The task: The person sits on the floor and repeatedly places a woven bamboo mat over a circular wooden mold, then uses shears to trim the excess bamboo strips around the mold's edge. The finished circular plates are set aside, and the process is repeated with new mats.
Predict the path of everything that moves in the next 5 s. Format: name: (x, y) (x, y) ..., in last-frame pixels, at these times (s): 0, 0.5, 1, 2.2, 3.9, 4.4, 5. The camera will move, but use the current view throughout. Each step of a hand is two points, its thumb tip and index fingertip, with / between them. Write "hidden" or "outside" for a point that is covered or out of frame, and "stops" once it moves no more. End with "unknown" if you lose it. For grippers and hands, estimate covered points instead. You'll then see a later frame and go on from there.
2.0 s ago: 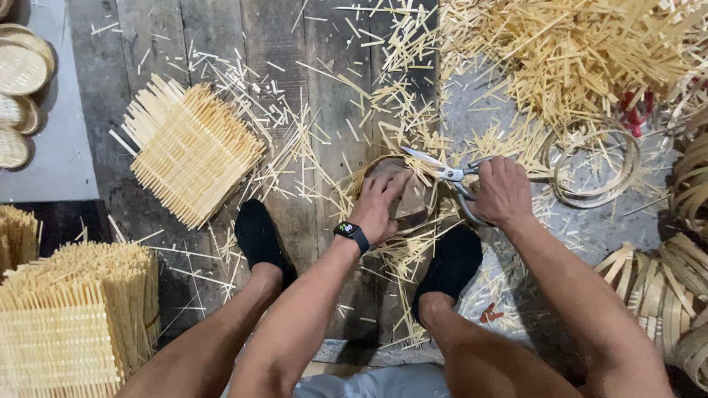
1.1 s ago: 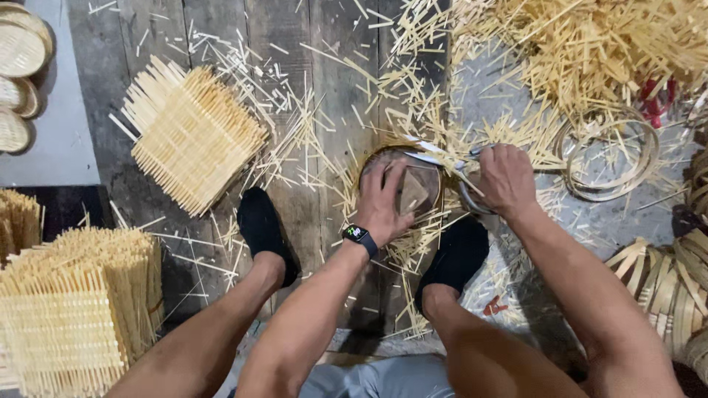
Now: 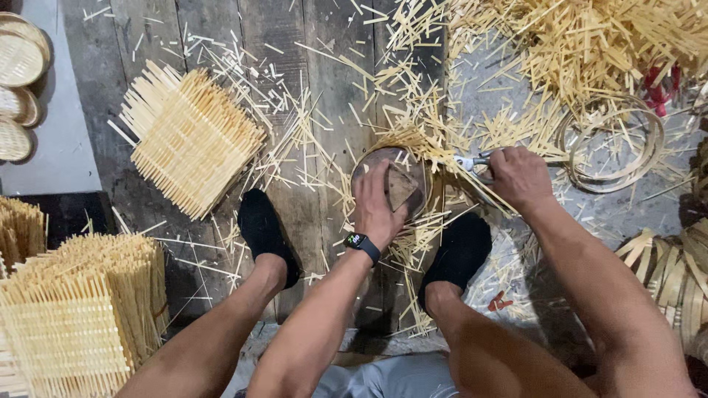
large metal shears: (467, 164) (461, 162) (457, 161) (526, 153) stops
round wooden mold: (391, 185) (396, 183) (398, 191) (410, 190) (445, 203) (405, 208) (374, 189)
round woven bamboo plate: (396, 182) (398, 183) (401, 190) (413, 191) (334, 160) outside outside
left hand: (403, 205)/(382, 158) (422, 211)/(411, 166) (405, 225)/(420, 183) (392, 158)/(385, 153) (303, 141)/(300, 139) (379, 160)/(387, 179) (232, 173)/(204, 149)
right hand: (480, 171)/(494, 161) (476, 168)/(497, 163) (481, 170)/(494, 161) (447, 170)/(450, 173) (470, 209)/(460, 204) (432, 218)/(423, 195) (417, 210)/(415, 208)

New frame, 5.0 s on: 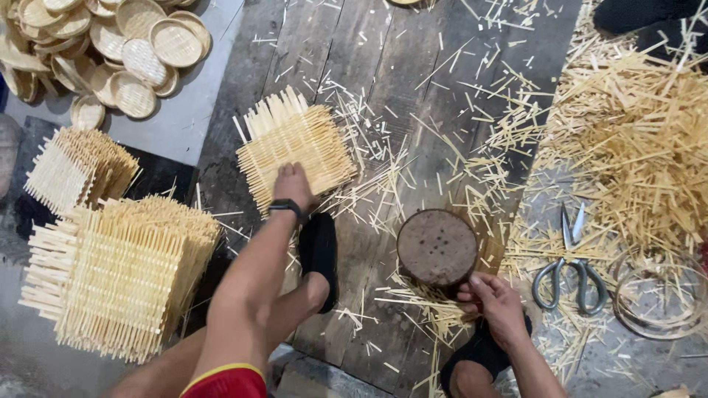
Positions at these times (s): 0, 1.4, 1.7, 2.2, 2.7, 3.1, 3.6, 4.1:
square woven bamboo mat: (294, 153) (430, 236) (428, 237) (465, 245) stops
thin bamboo hoop: hidden hidden (674, 285) (632, 315) (551, 372) (507, 261) (480, 281) (453, 250)
left hand: (316, 193)/(303, 165) (403, 227)/(391, 213) (403, 229)/(379, 205) (508, 246)/(511, 222) (515, 227)/(508, 293) (438, 202)/(456, 214) (450, 199)/(440, 219) (413, 230)/(411, 223)
right hand: (475, 279)/(470, 277) (493, 260)/(501, 259) (630, 311)/(645, 307) (629, 299)/(635, 281) (505, 290)/(529, 281) (625, 260)/(574, 248) (559, 255)/(537, 273) (496, 254)/(505, 244)

